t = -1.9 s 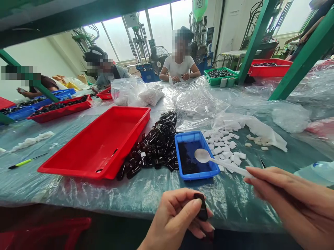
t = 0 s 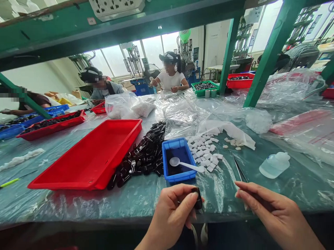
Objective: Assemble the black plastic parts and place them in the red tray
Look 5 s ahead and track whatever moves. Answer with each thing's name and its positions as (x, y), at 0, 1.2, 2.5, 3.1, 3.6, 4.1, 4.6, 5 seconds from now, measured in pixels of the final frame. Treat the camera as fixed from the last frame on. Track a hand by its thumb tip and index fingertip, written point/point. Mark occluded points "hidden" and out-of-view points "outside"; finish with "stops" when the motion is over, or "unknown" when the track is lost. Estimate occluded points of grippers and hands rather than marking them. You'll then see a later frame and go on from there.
translucent squeeze bottle: (275, 165) (275, 165) (275, 165) (275, 165) (275, 165) (275, 165) (275, 165) (260, 166)
left hand: (200, 192)/(203, 198) (205, 202)/(212, 200) (208, 199)/(215, 207) (207, 199)/(215, 205) (207, 199)/(215, 205) (203, 203)/(209, 211) (203, 200)/(210, 204) (205, 201)/(211, 201)
right hand: (239, 194)/(234, 185) (244, 178)/(238, 173) (216, 195)/(205, 197) (214, 196)/(205, 198) (212, 195)/(207, 202) (206, 191)/(208, 202) unknown

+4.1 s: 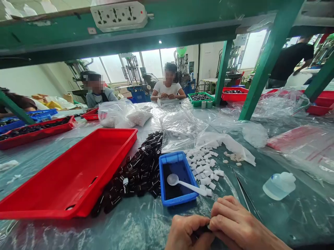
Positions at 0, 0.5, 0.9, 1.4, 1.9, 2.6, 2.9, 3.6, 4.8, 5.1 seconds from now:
translucent squeeze bottle: (279, 186) (279, 186) (267, 187) (227, 211) (227, 209) (227, 210) (224, 209) (223, 209) (228, 209) (229, 207)
left hand: (207, 235)/(215, 245) (208, 230)/(217, 236) (211, 232)/(218, 232) (212, 233)/(219, 236) (212, 234)/(221, 234) (213, 234)/(220, 238) (212, 233)/(220, 247) (214, 231)/(223, 245) (213, 231)/(219, 240) (213, 232)/(219, 236)

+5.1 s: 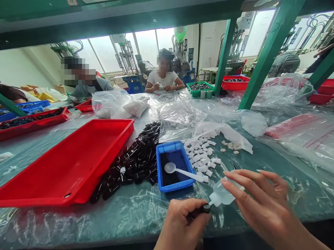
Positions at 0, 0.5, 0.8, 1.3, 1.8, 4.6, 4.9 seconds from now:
black plastic shell: (202, 210) (201, 211) (200, 211) (213, 226) (214, 234) (205, 210) (206, 208)
translucent squeeze bottle: (224, 192) (271, 168) (268, 169) (236, 199) (233, 208) (277, 163) (277, 163)
small white pad: hidden hidden hidden hidden hidden (216, 161) (213, 203)
left hand: (208, 214)/(213, 217) (209, 210)/(207, 212) (208, 212)/(207, 212) (224, 238)/(225, 242) (230, 249)/outside (205, 216)/(211, 206) (211, 212)/(217, 215)
right hand: (242, 190)/(223, 184) (265, 171)/(269, 167) (263, 175)/(266, 167) (253, 194)/(235, 188) (260, 213)/(228, 202) (223, 159)/(221, 162) (219, 206)/(214, 210)

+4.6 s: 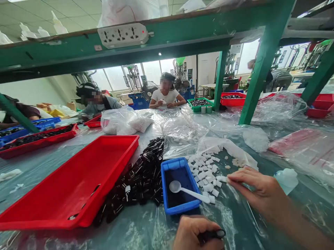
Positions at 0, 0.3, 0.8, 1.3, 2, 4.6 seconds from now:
black plastic shell: (215, 235) (215, 232) (213, 231) (214, 233) (213, 231) (211, 222)
small white pad: (222, 178) (222, 226) (219, 227) (220, 228) hidden hidden
left hand: (216, 243)/(221, 231) (221, 237)/(228, 241) (223, 232)/(231, 243) (225, 234)/(232, 241) (224, 233)/outside (216, 232)/(212, 208)
right hand: (229, 177)/(227, 180) (229, 229)/(223, 234) (226, 230)/(222, 237) (227, 231)/(221, 235) (228, 231)/(218, 230) (232, 159)/(235, 154)

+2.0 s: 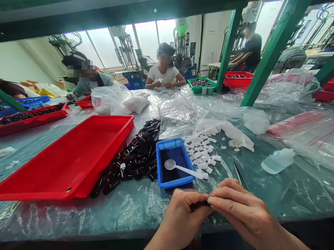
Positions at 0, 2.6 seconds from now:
black plastic shell: (202, 203) (202, 196)
left hand: (212, 205)/(216, 219) (206, 204)/(204, 184)
right hand: (217, 204)/(208, 204) (227, 141)/(231, 137)

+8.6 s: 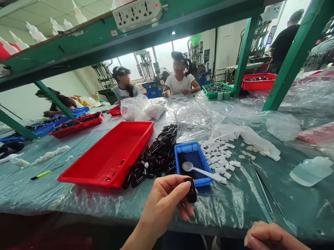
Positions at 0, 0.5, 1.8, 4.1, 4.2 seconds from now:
black plastic shell: (190, 191) (224, 204) (226, 216) (208, 204) (208, 204)
left hand: (194, 182)/(197, 187) (235, 206)/(230, 203) (226, 219)/(236, 219) (212, 212)/(218, 212) (212, 212)/(214, 219)

